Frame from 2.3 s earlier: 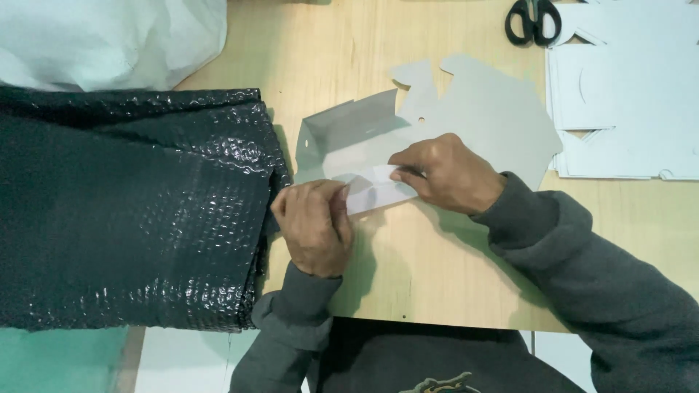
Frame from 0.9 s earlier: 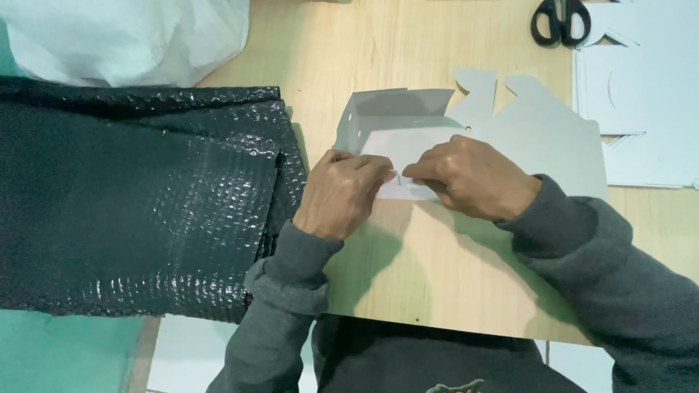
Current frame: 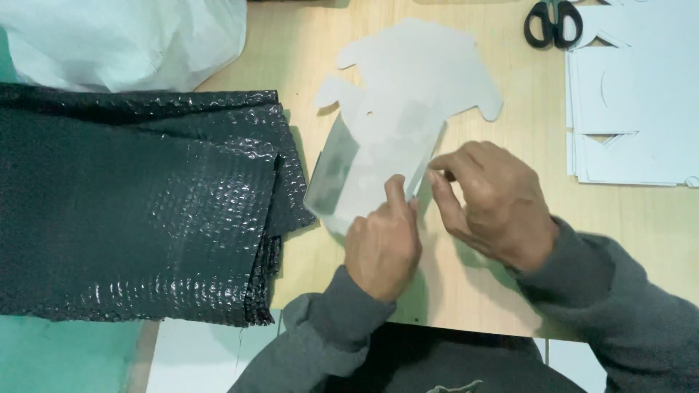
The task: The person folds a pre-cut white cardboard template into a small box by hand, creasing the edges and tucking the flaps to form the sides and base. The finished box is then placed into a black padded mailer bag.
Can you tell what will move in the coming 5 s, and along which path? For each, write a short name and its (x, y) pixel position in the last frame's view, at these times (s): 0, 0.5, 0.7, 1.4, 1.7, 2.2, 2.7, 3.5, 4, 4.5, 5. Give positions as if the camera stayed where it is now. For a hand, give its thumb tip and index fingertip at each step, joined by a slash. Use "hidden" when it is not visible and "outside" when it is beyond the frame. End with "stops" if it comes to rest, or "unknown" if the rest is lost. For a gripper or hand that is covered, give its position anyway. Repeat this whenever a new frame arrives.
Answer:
white cardboard box template: (391, 126) (414, 144) (418, 150) (424, 243) (428, 254) (432, 255) (425, 273) (433, 280) (432, 274) (432, 283) (429, 210)
left hand: (412, 202)/(403, 184) (445, 202)/(421, 236) (462, 232)/(441, 242) (459, 180)/(455, 198) (469, 193)/(461, 207) (487, 201)/(466, 212) (476, 224)/(457, 253) (478, 230)/(464, 251) (481, 227)/(466, 247) (467, 213)/(461, 240) (399, 318)/(402, 265)
right hand: (432, 178)/(432, 167) (443, 256)/(449, 244) (471, 250)/(485, 272) (533, 210)/(535, 197) (520, 226)/(517, 217) (529, 232)/(516, 228) (529, 255)/(515, 236) (536, 258)/(537, 243) (524, 256)/(522, 241) (536, 263)/(522, 237) (536, 267)/(514, 227)

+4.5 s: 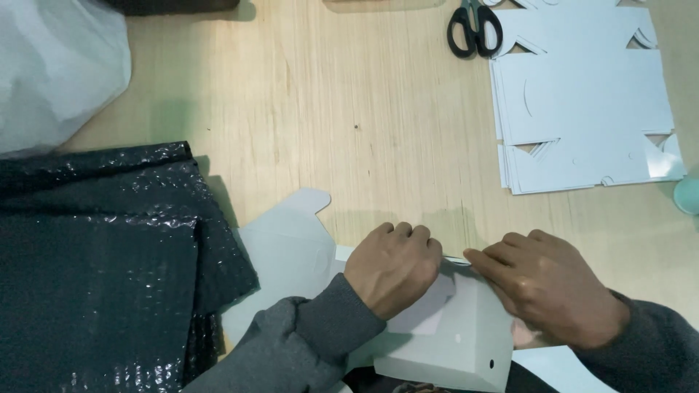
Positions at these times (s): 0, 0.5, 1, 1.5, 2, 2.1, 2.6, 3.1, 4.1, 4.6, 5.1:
white cardboard box template: (388, 319) (373, 252) (375, 236) (373, 225) (383, 212) (378, 211) (357, 207) (355, 203) (361, 205) (361, 207) (367, 188)
left hand: (413, 241)/(410, 272) (358, 378)/(352, 323) (385, 285)/(371, 290) (406, 268)/(398, 264) (408, 261)/(404, 261) (395, 260)/(394, 267) (380, 248)/(380, 250) (335, 249)/(339, 246) (388, 244)/(390, 248) (397, 245)/(400, 253) (397, 230)/(404, 238)
right hand: (483, 277)/(468, 252) (484, 294)/(459, 260) (445, 266)/(431, 254) (459, 248)/(431, 237) (483, 237)/(458, 228) (483, 236)/(449, 226) (453, 232)/(419, 224) (446, 217)/(414, 205) (431, 238)/(401, 201) (435, 236)/(416, 221) (448, 236)/(445, 232)

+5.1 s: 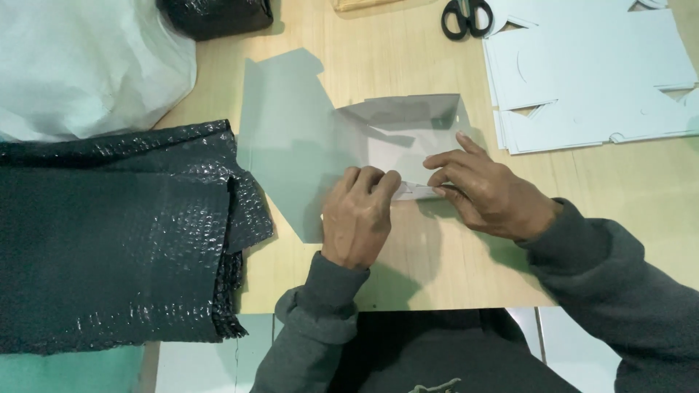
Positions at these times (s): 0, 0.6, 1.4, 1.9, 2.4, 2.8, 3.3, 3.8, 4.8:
white cardboard box template: (360, 147) (369, 139) (372, 128) (374, 123) (374, 119) (381, 117) (380, 118) (382, 116) (386, 126)
left hand: (387, 182)/(392, 188) (405, 180)/(409, 187) (369, 162)/(378, 172) (382, 159)/(385, 169) (394, 151)/(402, 161) (404, 159)/(406, 156) (399, 162)/(404, 159) (405, 166)/(407, 161) (413, 178)/(425, 185)
right hand: (437, 191)/(435, 188) (436, 187)/(432, 185) (418, 176)/(416, 176) (433, 172)/(415, 160) (437, 179)/(420, 159) (437, 175)/(431, 164) (439, 172)/(435, 164) (442, 183)/(431, 175) (446, 188)/(431, 179)

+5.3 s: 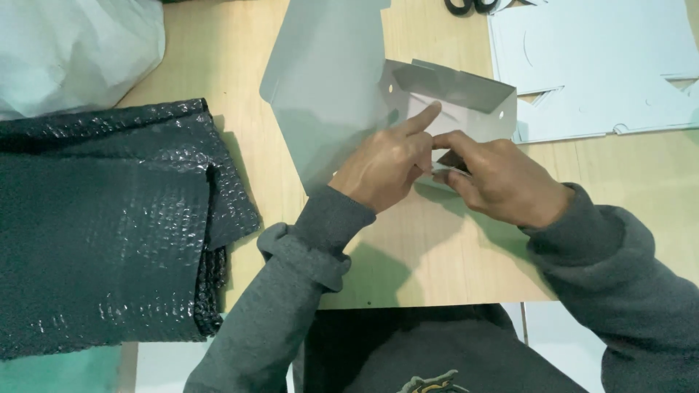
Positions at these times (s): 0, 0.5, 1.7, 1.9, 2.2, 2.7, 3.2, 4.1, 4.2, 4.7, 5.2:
white cardboard box template: (391, 111) (416, 116) (384, 163) (408, 168) (415, 156) (416, 149) (426, 146) (425, 141) stops
left hand: (418, 160)/(420, 164) (444, 170)/(432, 92) (403, 225)/(329, 199) (411, 245)/(419, 249) (350, 237)/(361, 239) (358, 228)/(369, 242) (353, 231)/(365, 234) (363, 231)/(372, 240) (363, 230)/(371, 242) (371, 220)/(373, 235) (376, 221)/(378, 234)
right hand: (446, 178)/(432, 147) (439, 175)/(425, 152) (460, 187)/(408, 182) (442, 188)/(429, 180) (459, 197)/(459, 188) (459, 198)/(453, 193) (458, 210)/(453, 203) (427, 199)/(412, 207) (415, 221)/(416, 214) (432, 213)/(425, 209) (434, 206)/(415, 211)

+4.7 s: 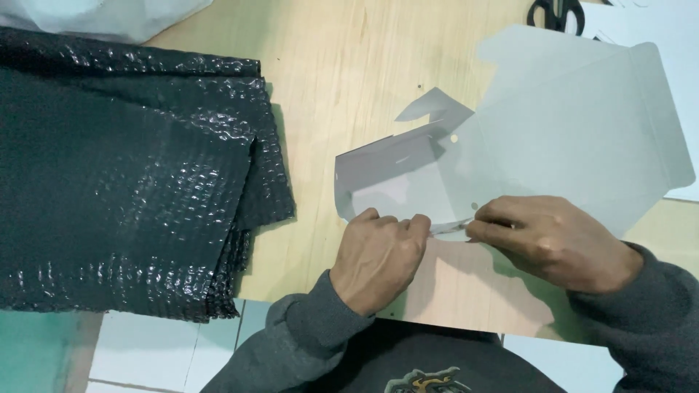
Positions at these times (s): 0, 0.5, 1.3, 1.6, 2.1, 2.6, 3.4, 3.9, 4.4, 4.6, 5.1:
white cardboard box template: (491, 162) (490, 161) (491, 156) (486, 154) (465, 157) (477, 190) (472, 168) (476, 179) (461, 188) (449, 186) (455, 210)
left hand: (407, 228)/(408, 244) (414, 231)/(413, 245) (412, 232)/(414, 244) (408, 235)/(416, 238) (385, 174)/(361, 137) (376, 203)/(378, 204) (368, 187)/(375, 209) (386, 193)/(378, 186) (409, 227)/(388, 163) (412, 207)/(362, 160) (369, 202)/(423, 161)
right hand: (479, 237)/(471, 230) (479, 229)/(460, 230) (468, 234)/(451, 228) (467, 235)/(451, 218) (505, 188)/(486, 163) (428, 145)/(415, 142) (417, 177)/(414, 179) (404, 179)/(387, 174) (467, 229)/(524, 170) (484, 228)/(519, 144) (507, 177)/(488, 153)

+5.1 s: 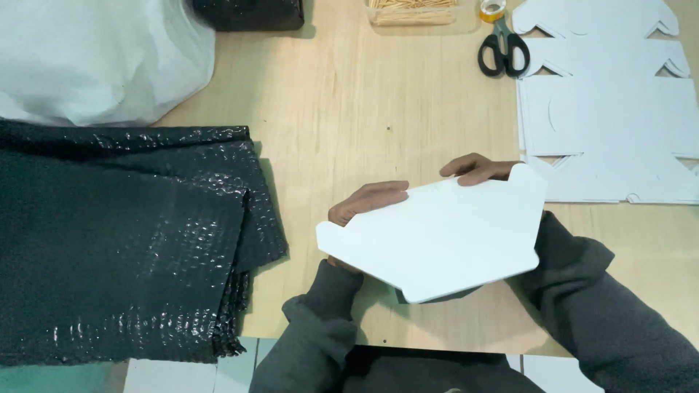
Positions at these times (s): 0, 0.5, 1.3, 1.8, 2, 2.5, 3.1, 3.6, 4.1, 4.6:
white cardboard box template: (435, 238) (433, 235) (450, 230) (447, 226) (432, 231) (423, 216) (434, 191) (412, 222) (449, 223) (443, 228)
left hand: (348, 240)/(399, 197) (387, 234)/(312, 171) (389, 226)/(363, 191) (401, 313)/(346, 192) (436, 340)/(343, 198) (353, 217)/(347, 192) (370, 219)/(372, 180) (332, 188)/(346, 198) (440, 166)/(411, 89) (448, 133)/(427, 159)
right hand: (483, 202)/(463, 182) (485, 214)/(459, 186) (536, 223)/(502, 178) (523, 241)/(525, 141) (533, 229)/(499, 141) (485, 171)/(480, 151) (444, 139)/(482, 170) (464, 187)/(433, 147) (453, 144)/(458, 167) (453, 152)/(451, 154)

